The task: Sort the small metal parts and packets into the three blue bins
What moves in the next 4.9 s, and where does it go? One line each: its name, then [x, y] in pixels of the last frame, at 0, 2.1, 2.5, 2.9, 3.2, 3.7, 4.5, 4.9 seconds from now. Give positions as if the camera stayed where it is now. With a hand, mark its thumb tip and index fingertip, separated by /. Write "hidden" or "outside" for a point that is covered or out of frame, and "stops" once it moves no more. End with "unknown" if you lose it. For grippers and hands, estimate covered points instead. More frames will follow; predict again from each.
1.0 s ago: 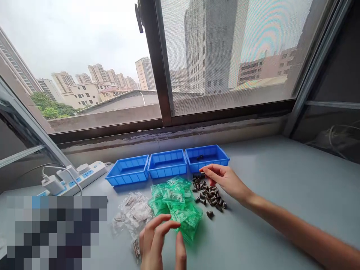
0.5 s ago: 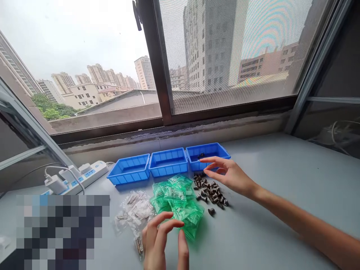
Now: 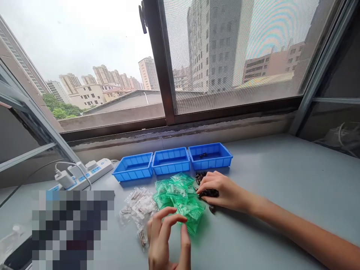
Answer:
small dark metal screw: hidden [193, 224] [194, 223] [190, 221] [198, 179] [212, 157] hidden hidden
right hand: [202, 199]/[197, 200] [194, 233]/[183, 219] [199, 234]/[184, 221] [190, 224]/[188, 225] [196, 183]/[199, 184] [209, 161]/[208, 155] [200, 197]/[197, 199] [200, 197]/[198, 200]

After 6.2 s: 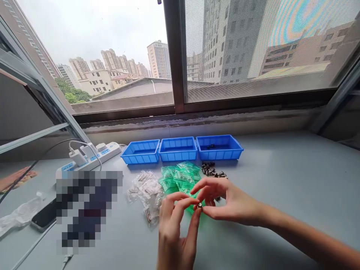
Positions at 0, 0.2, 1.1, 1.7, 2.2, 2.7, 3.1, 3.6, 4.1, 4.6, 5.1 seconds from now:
small dark metal screw: [217, 197] [217, 197] [217, 197] [217, 197] [214, 193] [213, 186] hidden hidden hidden hidden hidden
left hand: [192, 207]/[198, 204] [192, 210]/[197, 207] [190, 209]/[197, 209] [191, 209]/[197, 208] [190, 210]/[198, 212] [190, 210]/[199, 211] [195, 209]/[194, 211] [191, 207]/[196, 201] [189, 208]/[197, 195] [189, 209]/[197, 193] [187, 208]/[194, 197]
right hand: [202, 214]/[192, 199] [201, 216]/[192, 202] [217, 152]/[219, 154] [217, 198]/[211, 192] [219, 195]/[210, 200] [218, 188]/[204, 188] [199, 207]/[188, 204] [213, 205]/[197, 204] [213, 208]/[193, 205] [209, 211]/[191, 210] [207, 206]/[195, 206]

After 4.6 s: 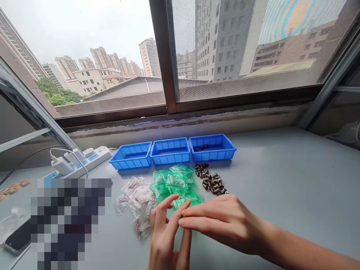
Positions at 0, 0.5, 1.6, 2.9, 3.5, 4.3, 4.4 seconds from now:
left hand: [181, 219]/[189, 201] [178, 219]/[186, 206] [176, 217]/[179, 211] [178, 217]/[185, 216] stops
right hand: [200, 226]/[181, 224] [199, 219]/[186, 220] [196, 190]/[187, 191] [205, 178]/[203, 169] [218, 194]/[210, 177] [221, 187]/[207, 171] [217, 184]/[207, 170]

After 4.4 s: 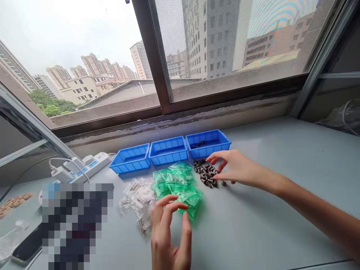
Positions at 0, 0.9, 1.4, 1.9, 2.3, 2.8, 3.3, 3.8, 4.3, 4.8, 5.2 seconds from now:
small dark metal screw: hidden [189, 210] [188, 210] [189, 207] [190, 202] [208, 153] hidden hidden hidden hidden hidden
small dark metal screw: hidden hidden hidden hidden hidden [224, 183] [224, 183] [215, 180] [212, 172] [203, 175] [195, 194]
left hand: [181, 213]/[187, 212] [185, 211]/[186, 208] [184, 213]/[185, 209] [184, 213]/[186, 209] [184, 213]/[185, 203] [183, 213]/[187, 207] [184, 213]/[188, 208] [185, 214]/[191, 209] [186, 216]/[193, 211] stops
right hand: [215, 178]/[205, 165] [187, 216]/[182, 191] [187, 218]/[179, 208] [186, 215]/[187, 207] [186, 209]/[186, 204] [204, 152]/[205, 152] [215, 179]/[210, 170] [220, 180]/[217, 181] [216, 170]/[214, 172] [205, 175]/[206, 177] [195, 197]/[200, 198]

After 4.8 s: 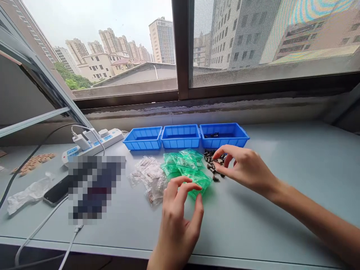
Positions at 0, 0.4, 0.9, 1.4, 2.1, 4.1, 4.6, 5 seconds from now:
small dark metal screw: [214, 161] [206, 176] [200, 188] [199, 188] [199, 190] hidden hidden hidden
right hand: [215, 162]/[216, 164] [204, 179]/[208, 182] [197, 193]/[198, 189] [198, 194]/[197, 190] [200, 194]/[195, 195] [234, 130]/[230, 130] [221, 144]/[219, 140] [224, 156]/[224, 156]

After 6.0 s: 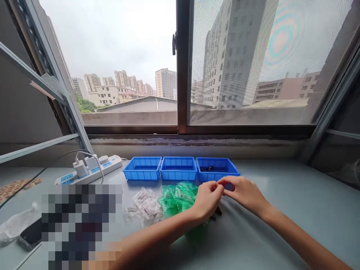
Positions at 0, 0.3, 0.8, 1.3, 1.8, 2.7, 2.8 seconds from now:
small dark metal screw: hidden [214, 178] [218, 181] [219, 180] [216, 181] [223, 172] [223, 171]
left hand: [219, 187]/[219, 196] [214, 170]/[210, 186] [215, 174]/[216, 185] [216, 178]/[220, 192] [213, 176]/[213, 189] [252, 235]/[243, 243] [249, 228]/[241, 238]
right hand: [220, 186]/[216, 188] [214, 178]/[214, 173] [216, 181]/[220, 177] [219, 180]/[221, 174] [214, 182]/[215, 177] [219, 170]/[217, 172] [220, 170]/[219, 173]

